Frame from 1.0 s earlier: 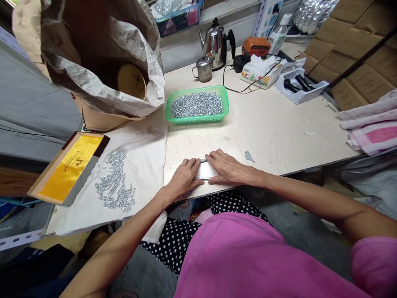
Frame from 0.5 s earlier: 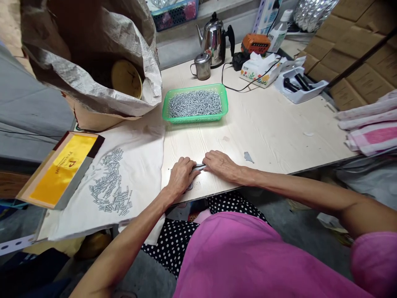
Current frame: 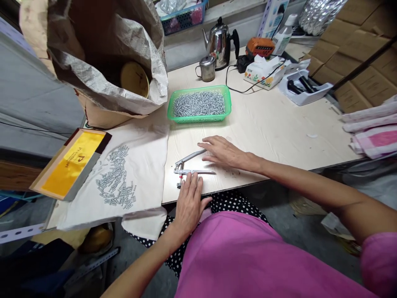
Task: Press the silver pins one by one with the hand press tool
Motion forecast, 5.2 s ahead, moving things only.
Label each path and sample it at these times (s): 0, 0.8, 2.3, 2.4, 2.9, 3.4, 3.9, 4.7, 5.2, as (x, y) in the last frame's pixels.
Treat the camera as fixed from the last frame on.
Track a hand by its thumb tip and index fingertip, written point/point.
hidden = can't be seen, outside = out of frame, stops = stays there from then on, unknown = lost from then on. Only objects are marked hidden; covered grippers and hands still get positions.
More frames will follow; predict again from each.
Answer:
left hand: (207, 195)/(203, 176) (209, 210)/(200, 189) (186, 192)/(194, 188) (186, 193)/(193, 188) (176, 178)/(176, 182) (186, 178)/(177, 185) (185, 181)/(178, 187) (184, 181)/(177, 190) (195, 175)/(195, 159)
right hand: (202, 159)/(197, 147) (179, 180)/(182, 184) (203, 151)/(201, 156) (201, 150)/(201, 155) (198, 167)/(199, 166) (204, 173)/(203, 173) (208, 172)/(205, 175) (200, 174)/(194, 157) (204, 178)/(196, 156)

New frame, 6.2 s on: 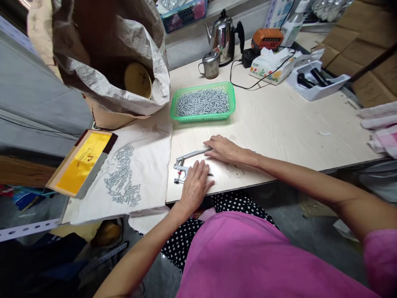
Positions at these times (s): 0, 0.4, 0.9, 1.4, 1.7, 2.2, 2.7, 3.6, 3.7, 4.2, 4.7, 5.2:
silver hand press pliers: (189, 166) (187, 166) (187, 166) (188, 167) (188, 168) (189, 168) (188, 169) (188, 172) (188, 172) (194, 167) (197, 166) (193, 164)
small silver pin: hidden hidden hidden hidden (165, 179) (180, 177) (182, 178) (183, 184) (183, 183) hidden hidden hidden
left hand: (210, 180)/(210, 166) (218, 184)/(213, 169) (145, 186)/(148, 184) (136, 187)/(141, 188) (163, 177)/(164, 178) (180, 175)/(179, 178) (185, 177)/(180, 183) (189, 181)/(179, 189) (187, 181)/(179, 190) (198, 173)/(197, 156) (200, 168)/(199, 161) (197, 167)/(193, 153)
right hand: (205, 154)/(204, 148) (187, 156)/(184, 154) (175, 176)/(180, 177) (191, 96)/(192, 92) (195, 167)/(198, 165) (204, 166)/(202, 172) (203, 167)/(201, 172) (203, 174)/(197, 155) (203, 173)/(200, 157) (205, 175)/(200, 158) (204, 165)/(205, 162) (203, 172)/(201, 155)

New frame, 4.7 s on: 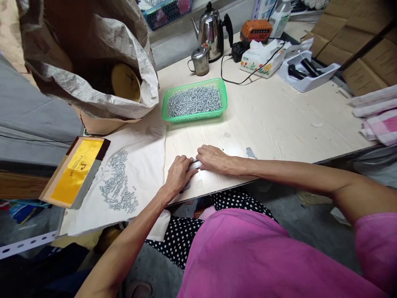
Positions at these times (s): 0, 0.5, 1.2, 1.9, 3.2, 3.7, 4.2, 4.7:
silver hand press pliers: (194, 166) (190, 165) (183, 170) (181, 171) (185, 169) stops
left hand: (196, 169)/(195, 162) (193, 168)/(188, 154) (169, 188)/(173, 188) (194, 186)/(193, 174) (137, 186)/(139, 188) (163, 188)/(170, 186) (178, 180)/(177, 182) (181, 181)/(180, 182)
right hand: (200, 166)/(201, 162) (200, 173)/(197, 155) (173, 183)/(177, 185) unknown

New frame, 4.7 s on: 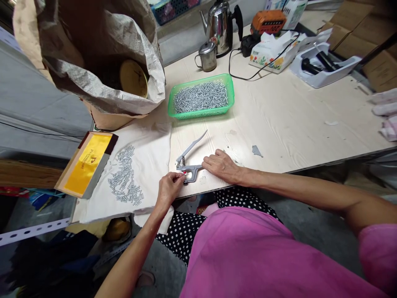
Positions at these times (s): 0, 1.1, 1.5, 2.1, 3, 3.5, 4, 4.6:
silver hand press pliers: (192, 166) (192, 167) (194, 165) (200, 162) (189, 170) (186, 172) (186, 170) (190, 169)
left hand: (185, 176)/(184, 177) (193, 178)/(184, 185) (194, 173)/(191, 164) (200, 164)/(200, 162) (223, 200)/(224, 187) (127, 182)/(129, 182) (127, 180)/(131, 182) (179, 176)/(179, 177)
right hand: (205, 163)/(206, 167) (205, 168)/(200, 150) (205, 165)/(204, 155) (205, 159)/(205, 161) (183, 176)/(186, 176) (167, 148)/(167, 150) (194, 154)/(194, 153) (201, 166)/(201, 170)

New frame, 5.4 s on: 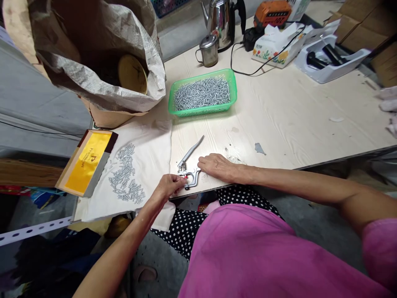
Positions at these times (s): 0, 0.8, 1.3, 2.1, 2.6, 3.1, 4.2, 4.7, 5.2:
silver hand press pliers: (193, 170) (192, 168) (201, 162) (192, 168) stops
left hand: (192, 181)/(184, 187) (187, 178)/(183, 185) (203, 167)/(203, 154) (221, 184)/(218, 166) (191, 206)/(195, 201) (127, 176)/(131, 177) (186, 178)/(184, 183) (190, 181)/(183, 188) (189, 181)/(185, 188)
right hand: (203, 168)/(202, 171) (206, 168)/(203, 157) (209, 165)/(210, 156) (202, 142)/(203, 142) (184, 184)/(188, 184) (192, 90)/(189, 80) (203, 169)/(205, 172) (203, 171)/(204, 170) (205, 173)/(199, 154)

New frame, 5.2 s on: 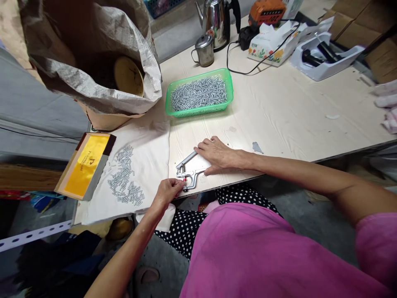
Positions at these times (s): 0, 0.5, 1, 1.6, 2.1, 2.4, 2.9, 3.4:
silver hand press pliers: (192, 170) (198, 167) (200, 166) (185, 168) (185, 167) (184, 168) (183, 171) (187, 169)
left hand: (188, 181)/(184, 189) (202, 172)/(199, 155) (200, 166)/(199, 162) (218, 180)/(214, 170) (219, 180)/(211, 172) (216, 182)/(212, 170) (126, 179)/(130, 180) (129, 175)/(134, 178)
right hand: (204, 173)/(198, 154) (208, 174)/(203, 156) (204, 162)/(206, 162) (198, 145)/(198, 144) (173, 180)/(175, 180) (145, 125)/(144, 124) (192, 153)/(188, 147) (200, 174)/(200, 173)

